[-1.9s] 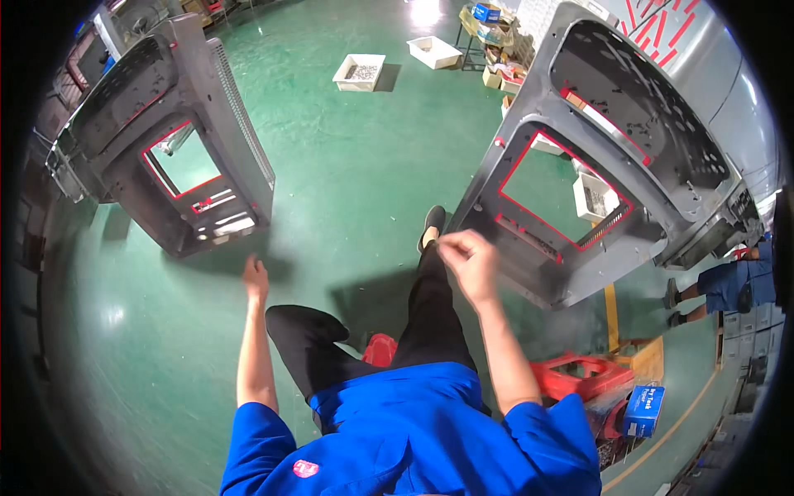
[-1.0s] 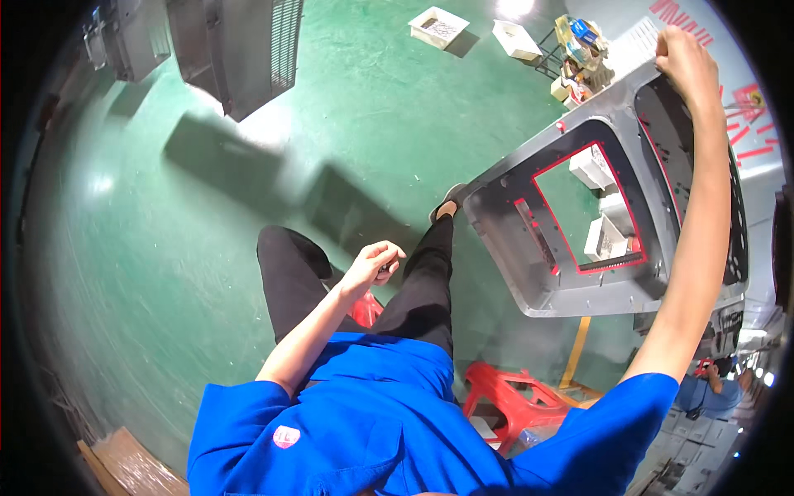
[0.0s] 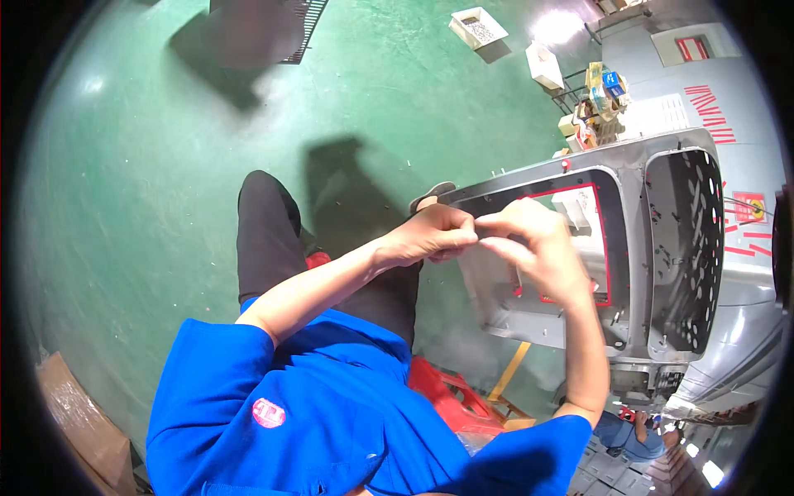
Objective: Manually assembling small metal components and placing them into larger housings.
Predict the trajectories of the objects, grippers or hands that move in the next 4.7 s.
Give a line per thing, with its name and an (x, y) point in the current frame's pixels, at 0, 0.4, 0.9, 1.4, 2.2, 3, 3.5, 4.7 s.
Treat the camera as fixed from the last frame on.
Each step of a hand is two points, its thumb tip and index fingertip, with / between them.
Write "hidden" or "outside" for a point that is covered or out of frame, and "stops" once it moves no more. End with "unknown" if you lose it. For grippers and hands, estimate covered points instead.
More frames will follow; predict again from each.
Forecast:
gray metal housing with red-edged windows: (595, 242) (580, 245) (570, 249) (560, 254) (535, 281) (528, 299) (514, 302) (482, 276)
left hand: (474, 233)/(454, 247) (488, 196)/(493, 170) (466, 236)/(477, 207) (463, 290)/(470, 257) (437, 298)/(449, 270) (421, 303)/(436, 282) (434, 322)/(440, 289) (441, 330)/(441, 296)
right hand: (495, 242)/(494, 222) (611, 216)/(619, 208) (635, 235)/(639, 225) (625, 278)/(632, 279) (608, 283)/(616, 285) (427, 340)/(430, 341) (416, 340)/(412, 333) (427, 301)/(432, 305)

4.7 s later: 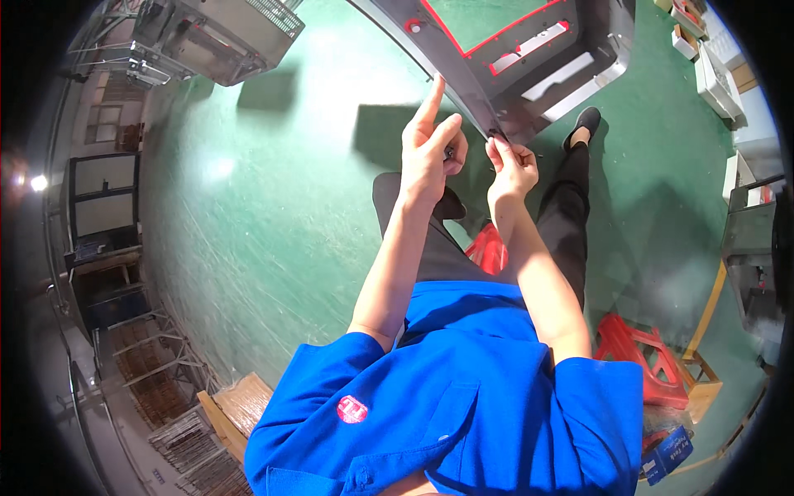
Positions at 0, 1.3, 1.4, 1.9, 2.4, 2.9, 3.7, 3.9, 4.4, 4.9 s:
gray metal housing with red-edged windows: (521, 56) (504, 54) (506, 51) (483, 15) outside outside outside outside (400, 7) outside
handful of small metal parts: (448, 154) (453, 149) (452, 147) hidden hidden hidden hidden (475, 110) hidden hidden
left hand: (458, 120)/(441, 79) (459, 119)/(439, 84) (456, 117)/(437, 83) (436, 123)/(427, 103) (484, 120)/(506, 123) (505, 116)/(519, 120) (472, 110)/(491, 107) (454, 91)/(470, 87) (440, 128)/(455, 127) (458, 76)/(474, 73)
right hand: (499, 138)/(512, 146) (485, 131)/(499, 141) (482, 131)/(497, 141) (476, 136)/(489, 144) (510, 142)/(510, 138) (525, 134)/(523, 130) (494, 110)/(486, 99) (467, 52)/(457, 44) outside outside

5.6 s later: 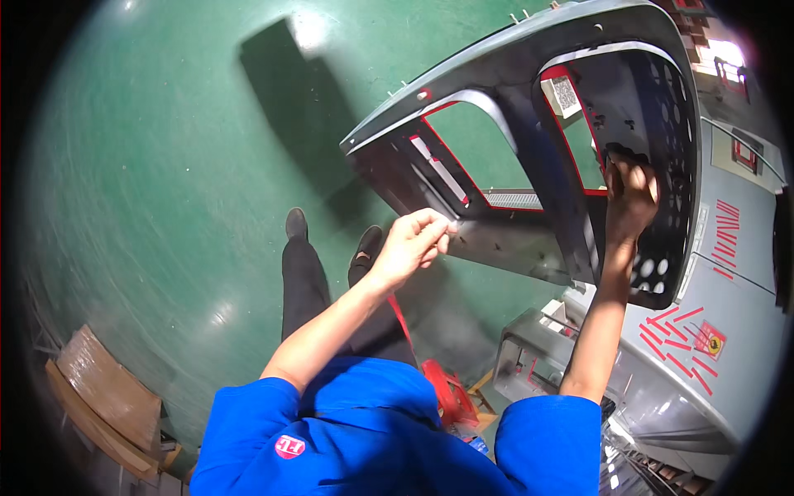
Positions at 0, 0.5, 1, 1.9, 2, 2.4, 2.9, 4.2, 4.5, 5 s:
gray metal housing with red-edged windows: (540, 155) (541, 144) (554, 150) (529, 124) (531, 118) (529, 110) (541, 114) (539, 108) (550, 114) (582, 103)
handful of small metal parts: hidden hidden hidden hidden hidden hidden (378, 89) hidden (425, 116) (456, 142)
left hand: (446, 221)/(454, 231) (452, 212)/(456, 227) (459, 227)/(458, 251) (349, 22)/(369, 7) (369, 13)/(388, 3) (375, 23)/(395, 16) (399, 42)/(410, 39) (404, 83)/(414, 76) (408, 95)/(424, 98) (444, 116)/(450, 132)
right hand: (614, 168)/(617, 154) (613, 152)/(614, 137) (503, 260)/(521, 241) (518, 142)/(531, 136) (532, 132)/(547, 129) (558, 133)/(572, 135) (572, 120)/(584, 120) (582, 100)/(599, 102) (583, 98)/(603, 98) (483, 180)/(497, 180)

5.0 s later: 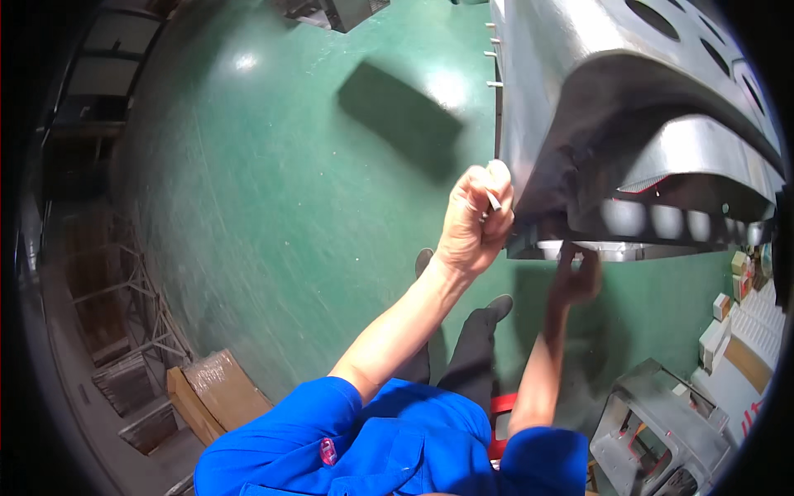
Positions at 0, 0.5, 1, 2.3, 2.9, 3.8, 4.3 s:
gray metal housing with red-edged windows: (627, 136) (619, 132) (562, 111) (541, 119) stops
gray metal housing with red-edged windows: (658, 434) (658, 434) (658, 434) (658, 434) (658, 434) (648, 491) (658, 463)
handful of small metal parts: (489, 206) (453, 203) hidden hidden hidden hidden hidden
left hand: (466, 187)/(490, 197) (444, 170)/(463, 196) (412, 129)/(427, 152) (560, 255)/(565, 271) (566, 272)/(566, 274) (548, 376)/(551, 377) (556, 380)/(556, 383)
right hand: (570, 237)/(584, 235) (490, 240)/(501, 233) (573, 88)/(586, 82) (564, 294)/(570, 293) (540, 336)/(542, 336) (674, 481)/(673, 486) (688, 469)/(689, 470)

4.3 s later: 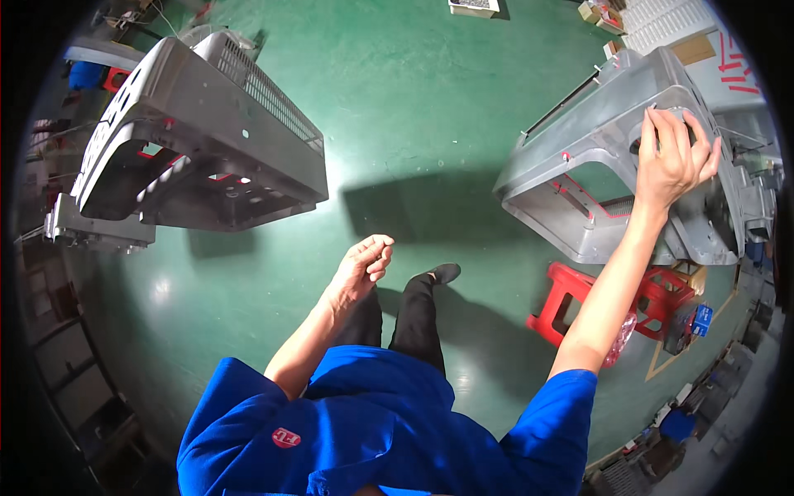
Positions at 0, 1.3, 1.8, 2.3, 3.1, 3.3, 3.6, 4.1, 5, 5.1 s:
gray metal housing with red-edged windows: (620, 167) (579, 165) (561, 186) (546, 210) (539, 220) (527, 185) (522, 161) (491, 141) (507, 169) (505, 168)
left hand: (379, 241)/(390, 243) (435, 205)/(445, 203) (452, 188)/(464, 178) (460, 201)/(475, 181) (462, 230)/(476, 206) (461, 224)/(471, 200) (446, 219)/(452, 195) (449, 244)/(453, 233) (463, 255)/(464, 233) (462, 256)/(464, 235)
right hand: (652, 116)/(653, 115) (441, 219)/(441, 211) (462, 223)/(463, 221) (456, 222)/(454, 218) (471, 227)/(464, 231) (464, 222)/(456, 225) (514, 235)/(516, 235) (535, 212)/(534, 211) (511, 277)/(512, 277) (510, 263)/(511, 262)

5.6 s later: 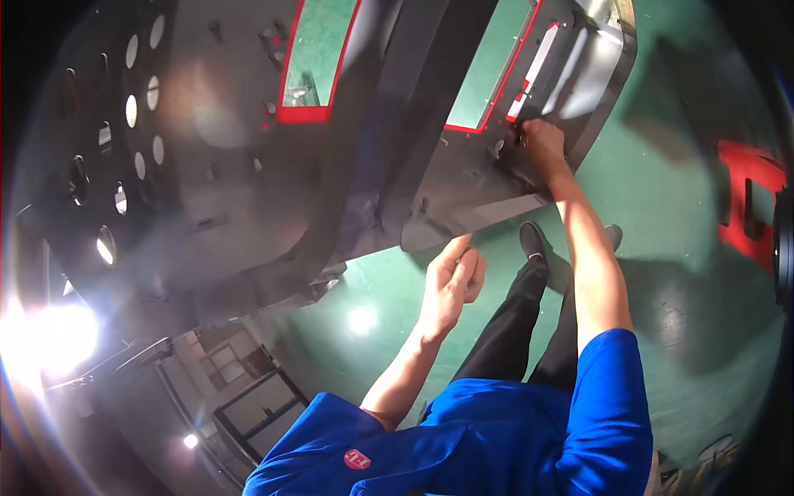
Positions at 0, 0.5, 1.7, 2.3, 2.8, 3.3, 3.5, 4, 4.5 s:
gray metal housing with red-edged windows: (335, 136) (358, 107) (386, 41) (406, 21) (428, 38) (424, 31) (424, 31) (517, 91) (498, 138)
left hand: (473, 252)/(481, 225) (528, 254)/(537, 237) (479, 15)/outside (522, 78)/(572, 64) (544, 108)/(580, 75) (693, 231)/(692, 185) (734, 250)/(716, 192) (463, 192)/(467, 160) (383, 198)/(383, 207)
right hand: (523, 133)/(527, 131) (599, 188)/(597, 187) unknown

